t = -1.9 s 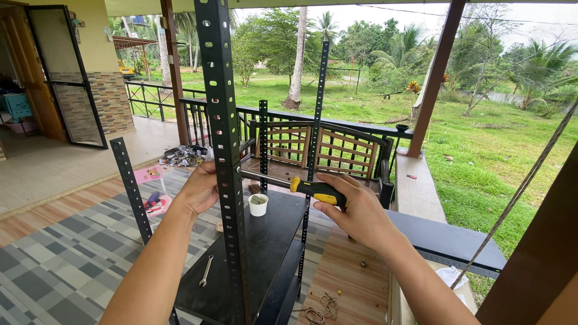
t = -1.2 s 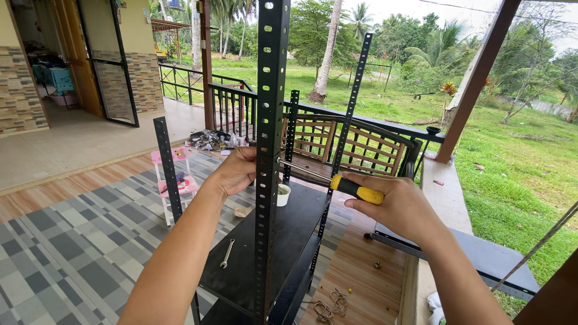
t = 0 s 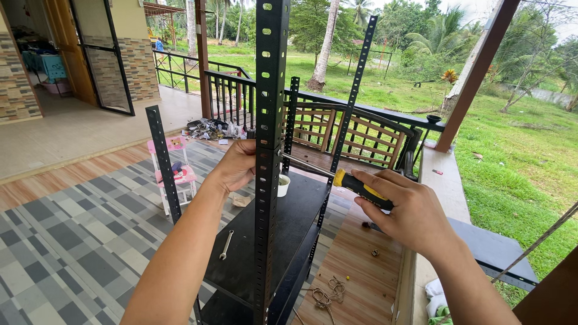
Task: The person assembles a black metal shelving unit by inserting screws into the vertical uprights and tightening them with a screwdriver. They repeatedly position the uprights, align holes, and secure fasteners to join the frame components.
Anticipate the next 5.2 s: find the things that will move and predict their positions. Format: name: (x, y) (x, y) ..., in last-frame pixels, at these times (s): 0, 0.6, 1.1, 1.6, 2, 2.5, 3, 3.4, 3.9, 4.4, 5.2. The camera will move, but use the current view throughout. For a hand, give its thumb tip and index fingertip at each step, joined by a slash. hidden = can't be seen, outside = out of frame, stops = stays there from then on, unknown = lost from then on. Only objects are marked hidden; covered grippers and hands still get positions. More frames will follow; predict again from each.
yellow and black screwdriver: (343, 179) (340, 176) (339, 181) (338, 179) (336, 181) (329, 194) (323, 147) (298, 136) (284, 125) (298, 125) (304, 124)
black slotted metal upright: (272, 68) (269, 70) (267, 73) (264, 77) (263, 81) (262, 110) (266, 109) (260, 108) (253, 109) (259, 104) (265, 84)
left hand: (270, 154)/(271, 150) (271, 150)/(270, 151) (270, 150)/(271, 145) (269, 151)/(269, 148) (267, 139)/(270, 142) (265, 139)/(273, 142) (270, 144)/(274, 142) (232, 125)/(238, 132) (229, 133)/(237, 140) (228, 134)/(234, 138) (234, 135)/(241, 138)
right hand: (357, 199)/(354, 171) (367, 198)/(354, 172) (356, 203)/(351, 177) (355, 199)/(349, 175) (350, 201)/(345, 177) (343, 211)/(336, 195) (290, 164)/(294, 160) (270, 151)/(272, 149) (266, 148)/(270, 146) (271, 141)/(275, 147) (278, 143)/(281, 143)

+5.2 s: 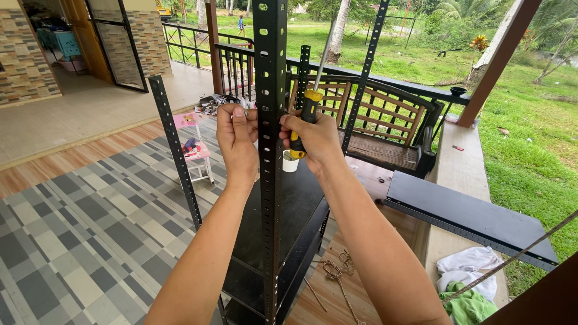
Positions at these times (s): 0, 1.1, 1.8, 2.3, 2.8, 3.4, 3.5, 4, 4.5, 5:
yellow and black screwdriver: (312, 98) (317, 110) (327, 162) (321, 193) (322, 201) (296, 269) (283, 271) (256, 294) (286, 294) (371, 278)
black slotted metal upright: (270, 52) (272, 65) (278, 124) (286, 145) (282, 153) (175, 212) (157, 235) (168, 295) outside (365, 320)
left hand: (237, 110)/(245, 113) (237, 113)/(244, 117) (260, 117)/(271, 116) (269, 123)/(290, 125) (290, 98)/(292, 112) (100, 144)/(122, 160) (84, 166)/(106, 180) (179, 262)/(187, 266) (217, 304)/(220, 315) outside
right hand: (284, 119)/(287, 120) (291, 129)/(291, 123) (292, 171)/(294, 167) (292, 206)/(294, 187) (292, 212)/(296, 191) (274, 284)/(274, 279) (263, 280)/(263, 276) (244, 322)/(244, 317) (289, 322)/(287, 317) (383, 299)/(380, 295)

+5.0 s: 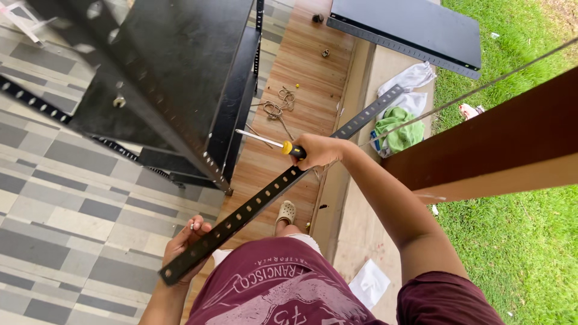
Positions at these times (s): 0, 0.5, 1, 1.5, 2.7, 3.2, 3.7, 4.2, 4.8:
yellow and black screwdriver: (289, 148) (350, 79) (361, 60) (382, 55) (358, 32) (261, 22) outside outside outside
black slotted metal upright: (284, 181) (363, 92) (374, 71) (400, 63) (338, 2) stops
left hand: (189, 221)/(193, 228) (236, 155)/(243, 157) (254, 89)/(260, 95) (263, 70)/(268, 72) (309, 42)/(310, 45) (248, 52)/(252, 47) outside outside (197, 2)/outside
right hand: (301, 168)/(299, 164) (353, 98)/(352, 98) (357, 75)/(358, 75) (378, 68)/(379, 69) (352, 39)/(352, 37) (266, 28)/(259, 19) (245, 9)/(244, 4) (244, 12)/(244, 9) (263, 9)/(262, 10)

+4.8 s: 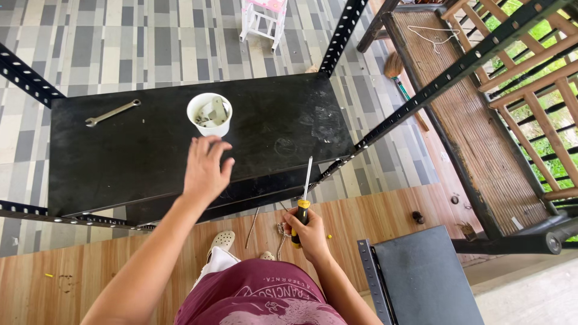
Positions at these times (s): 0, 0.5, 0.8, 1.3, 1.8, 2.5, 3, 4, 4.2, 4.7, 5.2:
yellow and black screwdriver: (303, 206) (336, 206) (341, 206) (414, 169) (437, 75) (368, 71) (439, 91) (365, 61) (364, 41) outside outside
black metal shelving unit: (194, 149) (194, 149) (194, 149) (194, 149) (194, 149) (194, 149) (194, 149) (206, 141) (204, 135) (163, 101) (125, 84)
left hand: (230, 160)/(227, 148) (292, 182)/(292, 171) (348, 143)/(351, 131) (315, 153)/(317, 146) (296, 115)/(297, 106) (293, 68)/(294, 60) (415, 87)/(406, 75) (328, 114)/(324, 115) (322, 99)/(319, 99) (286, 40)/(283, 38) outside
right hand: (288, 215)/(289, 215) (320, 215)/(322, 206) (324, 215)/(328, 203) (397, 173)/(401, 164) (418, 83)/(424, 74) (374, 92)/(356, 80) (455, 110)/(422, 110) (359, 91)/(357, 83) (358, 72)/(355, 64) (310, 1)/outside outside

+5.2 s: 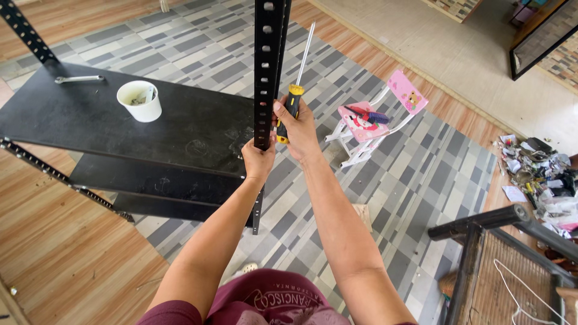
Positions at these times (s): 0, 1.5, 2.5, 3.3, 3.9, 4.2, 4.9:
yellow and black screwdriver: (295, 92) (268, 55) (264, 35) (261, 82) (214, 32) (250, 42) (232, 28)
black metal shelving unit: (144, 126) (104, 111) stops
left hand: (273, 137)/(275, 134) outside outside (254, 4)/(265, 2) outside outside outside
right hand: (277, 103)/(280, 106) (268, 93)/(282, 63) (260, 73)/(273, 38) (263, 111)/(274, 95) (215, 71)/(228, 39) (256, 85)/(282, 59) (241, 79)/(254, 29)

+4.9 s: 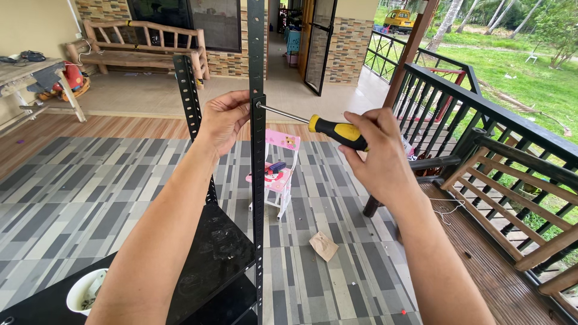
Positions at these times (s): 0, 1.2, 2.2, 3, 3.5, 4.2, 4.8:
yellow and black screwdriver: (318, 125) (315, 126) (314, 123) (320, 121) (316, 125) (332, 115) (305, 83)
small silver screw: (258, 105) (260, 101) (263, 98) (266, 93) (263, 96) (268, 95) hidden
left hand: (249, 103)/(254, 93) (256, 87)/(258, 105) (257, 85)/(264, 99) (259, 86)/(266, 94) (254, 86)/(257, 94) (263, 95)/(256, 104) (264, 98)/(260, 104)
right hand: (343, 148)/(346, 116) (338, 151)/(334, 121) (334, 156)/(334, 126) (346, 138)/(353, 123) (340, 153)/(344, 128) (296, 128)/(305, 121) (272, 96)/(275, 98)

